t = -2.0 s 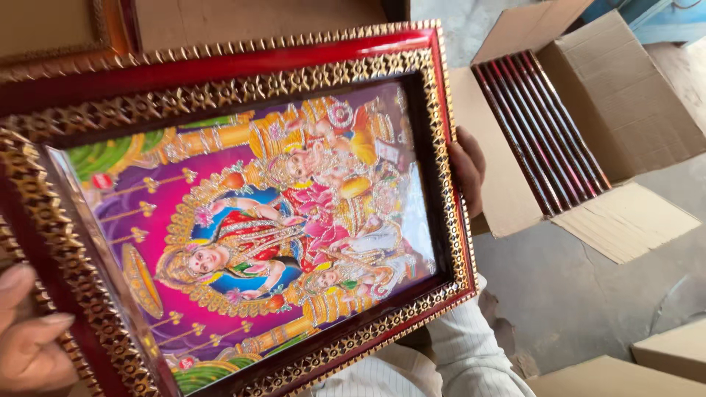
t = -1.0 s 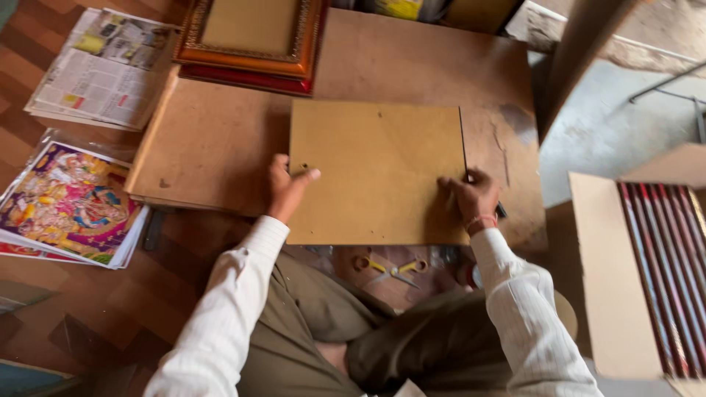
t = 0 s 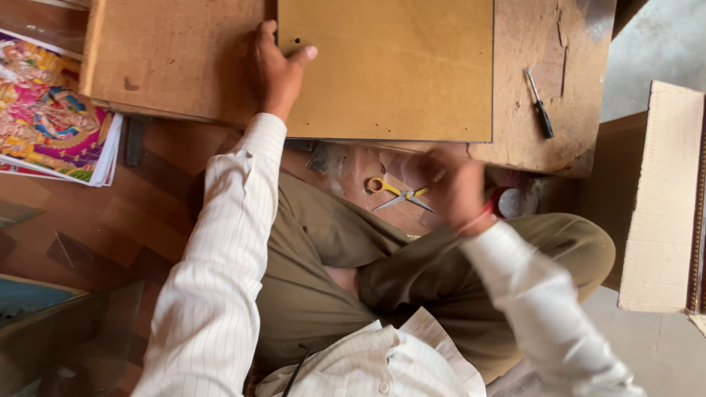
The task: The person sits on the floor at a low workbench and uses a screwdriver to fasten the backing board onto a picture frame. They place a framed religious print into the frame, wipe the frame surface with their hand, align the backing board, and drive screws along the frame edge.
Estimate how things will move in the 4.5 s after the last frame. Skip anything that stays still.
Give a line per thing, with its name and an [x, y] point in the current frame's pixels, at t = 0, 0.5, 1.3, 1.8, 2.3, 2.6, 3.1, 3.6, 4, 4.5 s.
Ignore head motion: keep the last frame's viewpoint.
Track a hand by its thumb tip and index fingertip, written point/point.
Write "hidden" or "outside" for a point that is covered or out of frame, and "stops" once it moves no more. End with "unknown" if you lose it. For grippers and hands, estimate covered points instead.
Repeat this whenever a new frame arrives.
left hand: [313, 48]/[276, 18] [337, 78]/[335, 65] [372, 119]/[374, 106] [374, 111]/[375, 104] [379, 118]/[378, 112] [375, 117]/[377, 110] [370, 125]/[370, 119] [368, 125]/[369, 121] [368, 123]/[370, 117] [371, 119]/[369, 115]
right hand: [418, 166]/[419, 157] [345, 162]/[345, 158] [344, 159]/[345, 152] [343, 158]/[339, 151] [391, 125]/[394, 113] [387, 116]/[393, 103] [411, 149]/[409, 132] stops

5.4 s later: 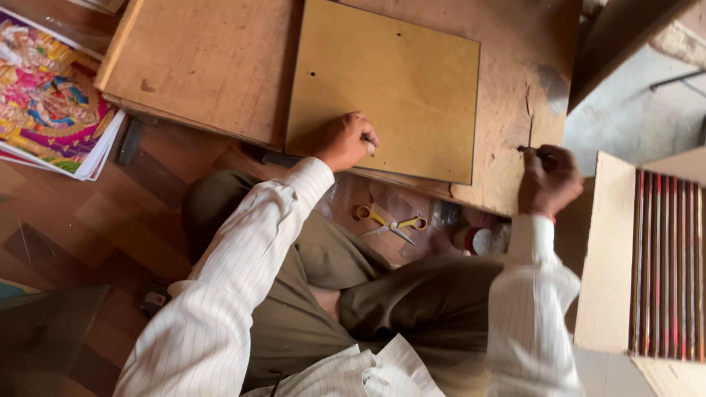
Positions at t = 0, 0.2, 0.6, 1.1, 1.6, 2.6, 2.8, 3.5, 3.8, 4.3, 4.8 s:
black-handled screwdriver: [539, 152] [490, 145] [406, 153] [397, 141] [395, 142] [399, 147] [399, 146] [403, 144] [400, 141] [398, 134] [401, 131]
right hand: [529, 154]/[538, 150] [492, 146]/[504, 141] [405, 157]/[423, 129] [395, 145]/[414, 112] [393, 148]/[412, 117] [401, 148]/[418, 121] [402, 150]/[416, 123] [395, 141]/[416, 131] [389, 139]/[413, 111] [387, 131]/[405, 112] [391, 128]/[406, 116]

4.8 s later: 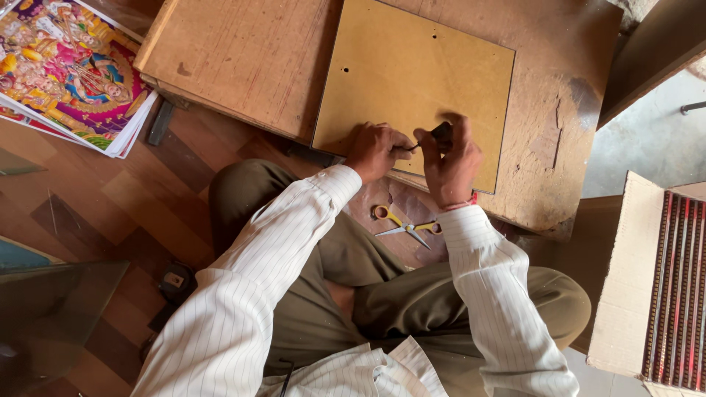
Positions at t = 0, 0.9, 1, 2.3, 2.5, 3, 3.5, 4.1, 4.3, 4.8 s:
right hand: [423, 132]/[440, 121] [425, 127]/[435, 121] [426, 130]/[435, 116] [426, 137]/[438, 126] [429, 135]/[435, 126] [428, 138]/[433, 120] [428, 138]/[437, 121] [425, 137]/[438, 135] [426, 137]/[438, 124] [431, 138]/[437, 127]

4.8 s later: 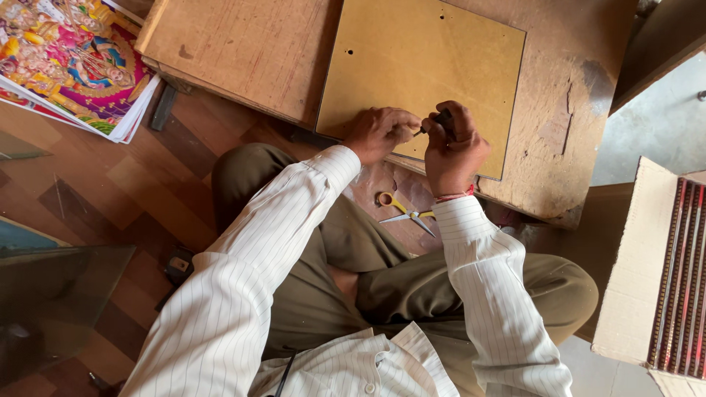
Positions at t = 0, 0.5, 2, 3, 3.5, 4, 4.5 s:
black-handled screwdriver: [434, 122] [483, 127] [498, 173] [475, 167] stops
left hand: [410, 132]/[415, 124] [384, 176]/[383, 176] [360, 172]/[358, 174] [434, 168]/[437, 167] [437, 161]/[440, 157] stops
right hand: [435, 120]/[441, 108] [505, 124]/[510, 103] [481, 168]/[484, 166] [450, 166]/[460, 166] stops

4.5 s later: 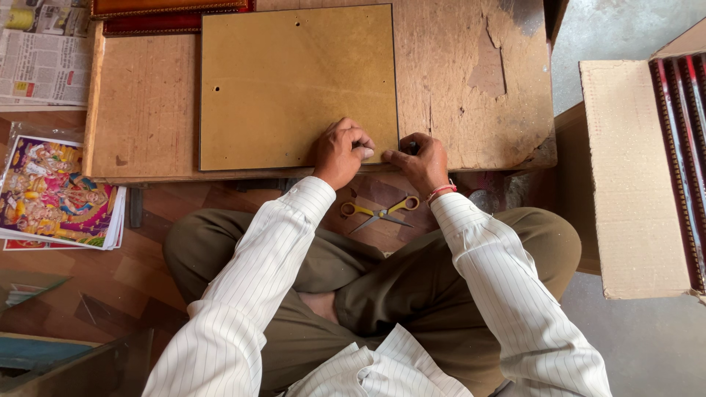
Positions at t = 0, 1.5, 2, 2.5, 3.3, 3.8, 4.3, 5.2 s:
black-handled screwdriver: [411, 146] [426, 129] [396, 133] [388, 137] [384, 136] [379, 135] [397, 126] [380, 126]
left hand: [370, 152]/[368, 150] [365, 137]/[371, 134] [371, 144]/[373, 142] [375, 145]/[373, 144] [375, 146]/[373, 144] [372, 144]/[373, 144] [385, 144]/[388, 136] [386, 139]/[381, 136]
right hand: [387, 155]/[401, 151] [431, 117]/[437, 91] [402, 137]/[402, 103] [396, 138]/[397, 105] [387, 136]/[387, 116] [376, 136]/[380, 102] [383, 125]/[398, 118] [385, 122]/[372, 104]

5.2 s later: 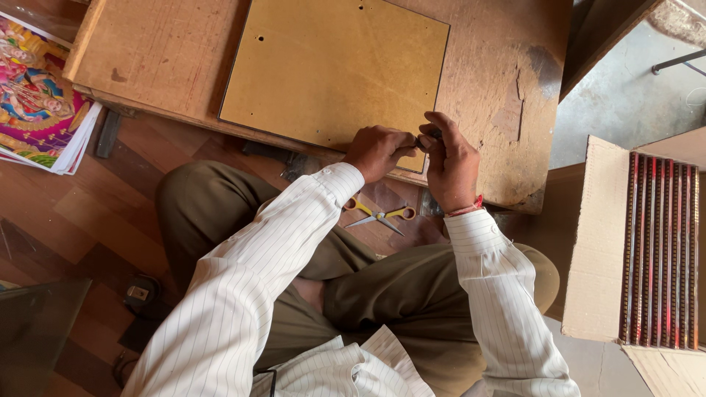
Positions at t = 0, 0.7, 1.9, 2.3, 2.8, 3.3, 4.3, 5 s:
right hand: [432, 135]/[430, 114] [436, 140]/[434, 128] [430, 131]/[438, 128] [437, 130]/[439, 118] [433, 128]/[437, 114] [429, 131]/[439, 124] [428, 127]/[439, 127] [424, 123]/[441, 131]

